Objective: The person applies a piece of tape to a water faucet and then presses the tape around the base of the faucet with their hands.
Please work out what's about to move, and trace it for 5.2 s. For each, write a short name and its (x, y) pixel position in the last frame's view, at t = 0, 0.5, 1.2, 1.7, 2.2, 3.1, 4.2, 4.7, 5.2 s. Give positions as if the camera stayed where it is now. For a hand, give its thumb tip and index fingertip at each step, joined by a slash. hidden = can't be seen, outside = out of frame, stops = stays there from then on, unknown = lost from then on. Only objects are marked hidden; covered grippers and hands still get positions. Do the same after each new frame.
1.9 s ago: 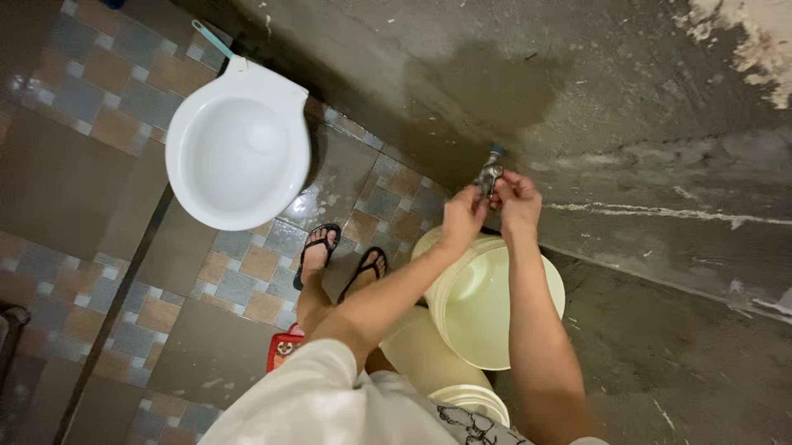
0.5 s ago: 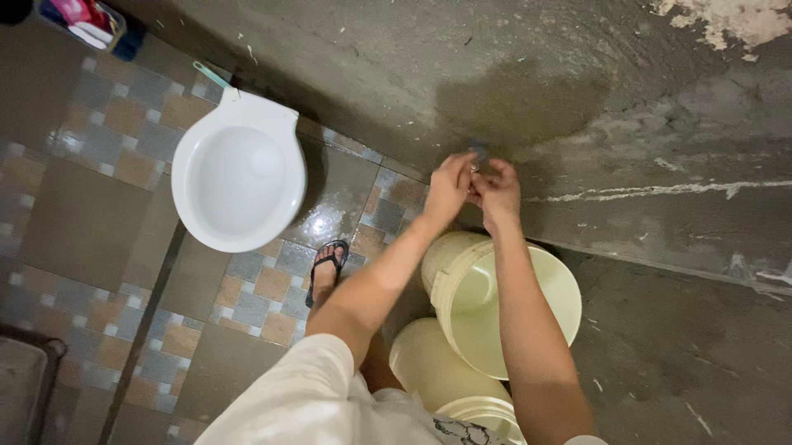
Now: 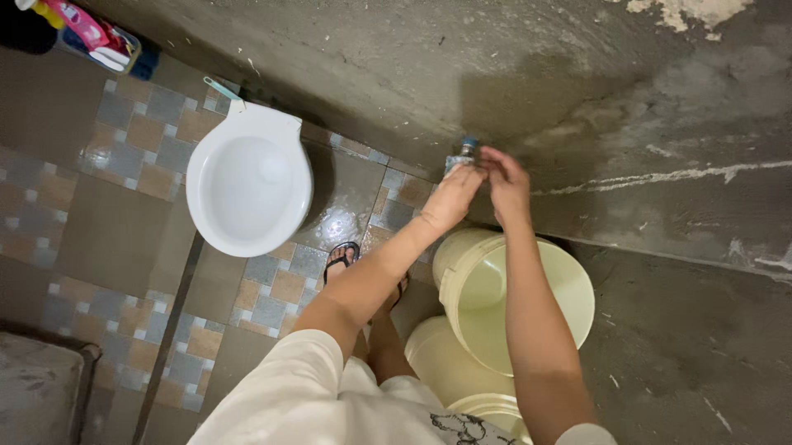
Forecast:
small gray tape-like scrubbing pad: (459, 163) (475, 156) (476, 158) (469, 181) (465, 191) (456, 214) (437, 223) (428, 229) (430, 233)
left hand: (468, 189)/(485, 173) (471, 194)/(459, 169) (457, 189)/(455, 153) (436, 205)/(451, 174) (373, 239)/(381, 216) (368, 223)/(383, 207) (341, 239)/(353, 228) (340, 234)/(351, 222) (422, 219)/(419, 231)
right hand: (491, 170)/(487, 154) (487, 155)/(496, 152) (484, 162)/(482, 150) (463, 171)/(458, 165) (465, 180)/(458, 177) (447, 216)/(446, 212) (447, 225)/(435, 217) (437, 225)/(429, 219) (429, 237)/(426, 228)

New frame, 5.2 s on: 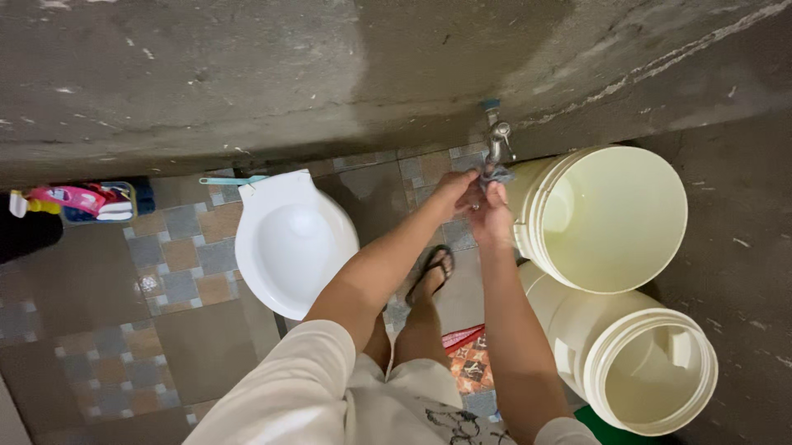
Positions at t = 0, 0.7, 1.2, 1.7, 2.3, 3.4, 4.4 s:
small gray tape-like scrubbing pad: (494, 178) (473, 185) (466, 165) (466, 166) (463, 178) (452, 155) (449, 158)
left hand: (478, 168)/(480, 181) (465, 180)/(465, 180) (453, 153)/(452, 151) (455, 169)/(446, 159) (457, 191)/(459, 178) (443, 159)/(439, 153) (443, 167)/(436, 161)
right hand: (494, 183)/(487, 175) (472, 199)/(480, 161) (476, 162)/(488, 155) (479, 171)/(460, 163) (480, 183)/(462, 166) (470, 157)/(448, 142) (461, 156)/(449, 151)

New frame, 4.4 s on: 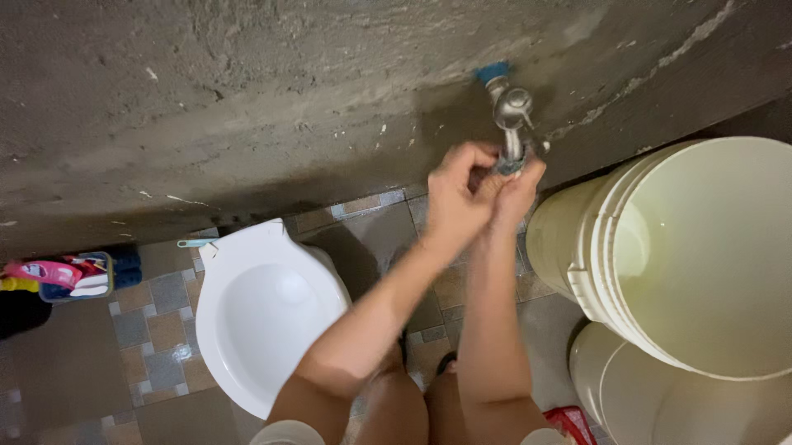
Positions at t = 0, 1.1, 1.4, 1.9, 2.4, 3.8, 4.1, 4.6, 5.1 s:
small gray tape-like scrubbing pad: (512, 162) (489, 176) (499, 175) (503, 175) (507, 174) (534, 161) (577, 152) (600, 190) (624, 190)
left hand: (505, 175)/(494, 166) (472, 169)/(470, 143) (487, 181)/(490, 150) (476, 176)/(478, 146) (500, 198)/(486, 154) (471, 227)/(471, 195) (420, 293)/(422, 264) (557, 223)/(544, 192) (623, 207)/(601, 198)
right hand: (529, 159)/(508, 155) (510, 172)/(491, 158) (521, 172)/(496, 166) (506, 156)/(488, 168) (530, 177)/(493, 165) (522, 169)/(521, 169) (591, 146)/(572, 140) (622, 192)/(593, 176) (628, 201)/(611, 178)

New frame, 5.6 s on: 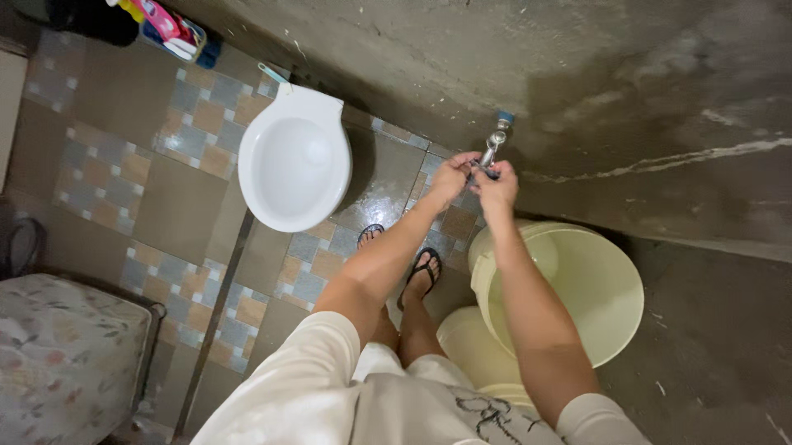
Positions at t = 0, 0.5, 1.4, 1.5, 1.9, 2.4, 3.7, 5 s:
small gray tape-like scrubbing pad: (480, 172) (478, 173) (479, 174) (478, 168) (468, 171) (483, 166) (480, 167) (498, 209)
left hand: (472, 169)/(482, 154) (472, 165)/(480, 155) (472, 165)/(467, 155) (478, 174)/(471, 159) (479, 172)/(473, 165) (477, 167)/(475, 164) (470, 156)/(472, 158) (489, 210)/(489, 197)
right hand: (475, 169)/(484, 173) (475, 166)/(474, 165) (479, 178)/(488, 171) (479, 173)/(491, 166) (492, 190)/(501, 177) (493, 167)/(494, 161) (488, 171)/(490, 167) (507, 215)/(514, 203)

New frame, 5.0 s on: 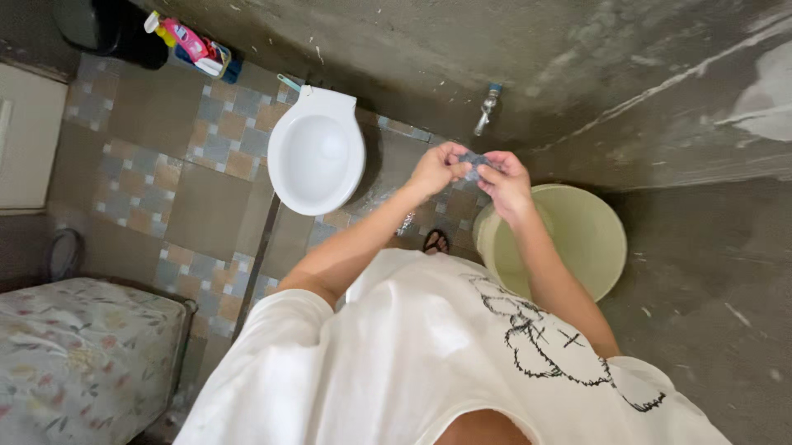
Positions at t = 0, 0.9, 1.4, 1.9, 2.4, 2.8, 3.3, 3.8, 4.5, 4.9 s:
small gray tape-like scrubbing pad: (475, 164) (480, 136) (466, 132) (461, 125) (484, 118) (484, 114) (476, 130) (469, 132) (470, 115) (468, 120)
left hand: (468, 167)/(468, 157) (456, 143)/(463, 128) (447, 133)/(452, 118) (444, 123)/(457, 115) (461, 123)/(470, 108) (463, 127)/(469, 112) (450, 124)/(452, 112) (458, 128)/(459, 123) (468, 115)/(478, 92) (458, 120)/(473, 107)
right hand: (482, 167)/(487, 158) (473, 139)/(480, 138) (461, 131)/(466, 124) (461, 124)/(468, 118) (486, 122)/(487, 112) (498, 109)/(485, 107) (482, 125)/(478, 121) (474, 138)/(479, 138) (475, 120)/(468, 112) (485, 112)/(468, 116)

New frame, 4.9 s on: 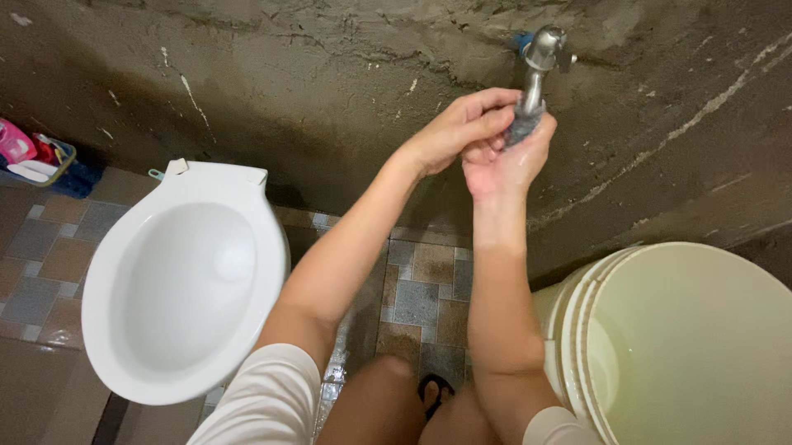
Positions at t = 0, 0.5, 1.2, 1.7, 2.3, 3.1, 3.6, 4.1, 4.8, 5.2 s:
small gray tape-like scrubbing pad: (522, 126) (526, 100) (521, 96) (519, 94) (544, 151) (587, 138) (609, 79) (593, 110) (595, 135) (614, 107)
left hand: (510, 117)/(525, 101) (524, 122)/(514, 97) (515, 108)/(519, 89) (513, 97)/(517, 90) (514, 141)/(521, 150) (568, 150)/(547, 119) (593, 159)/(552, 127) (604, 168)/(580, 125) (605, 207)/(575, 185) (538, 264)/(521, 242)
right hand: (549, 108)/(519, 120) (551, 107)/(517, 109) (546, 98)/(517, 103) (528, 95)/(516, 103) (532, 142)/(526, 153) (610, 124)/(594, 125) (596, 68)/(587, 81) (573, 114)/(563, 117) (602, 141)/(583, 141) (603, 133)/(563, 122)

